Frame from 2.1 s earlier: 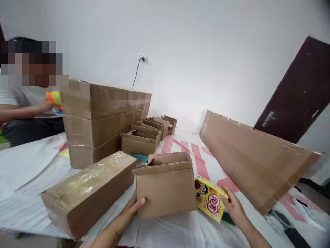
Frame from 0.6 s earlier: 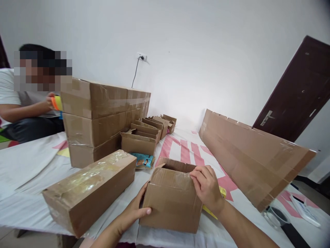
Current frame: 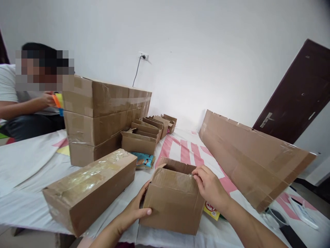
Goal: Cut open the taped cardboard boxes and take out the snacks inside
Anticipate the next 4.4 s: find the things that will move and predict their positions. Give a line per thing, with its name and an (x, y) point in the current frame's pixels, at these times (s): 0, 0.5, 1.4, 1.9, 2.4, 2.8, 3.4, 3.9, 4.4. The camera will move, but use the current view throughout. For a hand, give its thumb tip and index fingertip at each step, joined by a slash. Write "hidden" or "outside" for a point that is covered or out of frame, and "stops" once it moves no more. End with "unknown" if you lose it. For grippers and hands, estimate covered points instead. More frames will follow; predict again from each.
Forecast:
left hand: (150, 208)/(153, 180) (149, 207)/(152, 179) (181, 198)/(184, 198) (182, 195)/(186, 194) (180, 192)/(181, 200) (177, 194)/(178, 200) (172, 189)/(172, 197) (178, 194)/(178, 201) (164, 191)/(166, 197)
right hand: (197, 174)/(192, 176) (193, 175)/(191, 182) (189, 193)/(185, 196) (188, 198)/(183, 201) (185, 191)/(185, 198) (186, 192)/(186, 199) stops

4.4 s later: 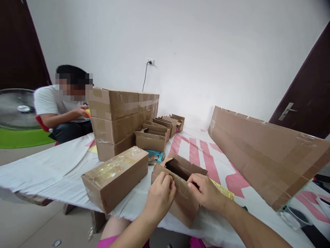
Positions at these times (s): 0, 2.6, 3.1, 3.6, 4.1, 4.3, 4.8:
small open cardboard box: (179, 187) (179, 194) (181, 199) (185, 208) (179, 209) (176, 209) (173, 212)
left hand: (171, 181)/(172, 186) (170, 178)/(167, 179) (168, 195)/(169, 177) (167, 199)/(171, 182) (171, 205)/(170, 179) (154, 207)/(165, 173) (154, 191)/(159, 179)

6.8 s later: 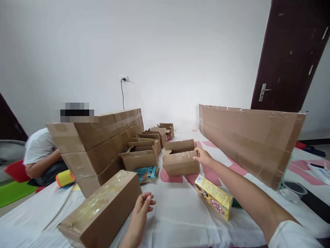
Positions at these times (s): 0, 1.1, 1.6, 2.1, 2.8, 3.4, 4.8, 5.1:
small open cardboard box: (180, 159) (187, 151) (187, 156) (186, 160) (170, 180) (169, 181) (138, 188) (130, 184)
yellow snack box: (213, 196) (196, 167) (189, 166) (190, 174) (176, 205) (177, 205) (144, 212) (137, 204)
taped cardboard box: (102, 209) (102, 209) (102, 209) (102, 209) (102, 209) (87, 213) (50, 231) (50, 231)
left hand: (151, 195)/(151, 195) (187, 170)/(180, 159) unknown
right hand: (194, 158)/(193, 153) (204, 176)/(203, 165) (197, 174)/(198, 164) (199, 180)/(199, 172) (190, 208)/(190, 192) (190, 206)/(190, 194) (165, 217)/(162, 193) (154, 214)/(156, 195)

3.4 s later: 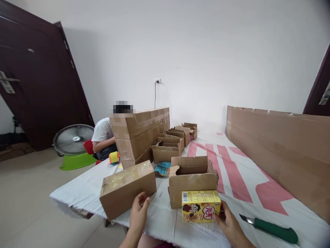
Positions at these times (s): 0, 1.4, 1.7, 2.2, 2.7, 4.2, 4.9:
small open cardboard box: (192, 180) (164, 179) (159, 174) (162, 164) (164, 157) (165, 152) (165, 152)
yellow snack box: (201, 207) (171, 205) (163, 195) (162, 183) (164, 175) (165, 167) (165, 167)
taped cardboard box: (128, 188) (108, 193) (108, 193) (108, 193) (108, 193) (108, 193) (143, 185)
left hand: (148, 196)/(146, 192) (155, 209)/(139, 195) (167, 208)/(162, 193) (164, 190)/(161, 176) (164, 181)/(163, 169) (165, 208)/(167, 198) (126, 200)/(117, 196)
right hand: (214, 213)/(214, 200) (187, 214)/(185, 190) (177, 207)/(179, 190) (180, 210)/(178, 198) (181, 210)/(178, 200) (182, 207)/(179, 206) (182, 240)/(182, 210)

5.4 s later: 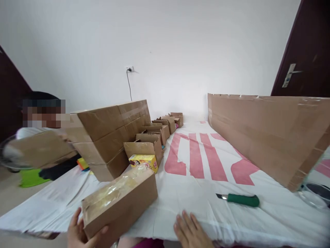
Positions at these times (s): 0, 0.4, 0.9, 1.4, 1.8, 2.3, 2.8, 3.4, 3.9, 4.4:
taped cardboard box: (150, 197) (182, 204) (185, 205) (184, 207) (184, 209) (184, 208) (184, 208) (180, 218) (185, 213) (186, 212)
green utility knife: (239, 199) (239, 199) (235, 198) (200, 174) (171, 189) (185, 187) (221, 182) (221, 237) (233, 192) (228, 210)

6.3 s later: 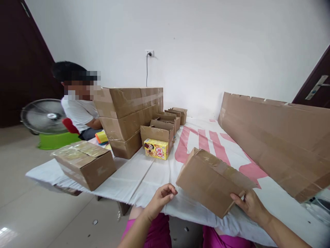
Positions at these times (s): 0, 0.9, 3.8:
taped cardboard box: (214, 182) (210, 178) (199, 181)
left hand: (174, 195)/(175, 194) (169, 191)/(166, 196) (180, 165)/(176, 161)
right hand: (229, 194)/(228, 192) (227, 187)/(225, 176) unknown

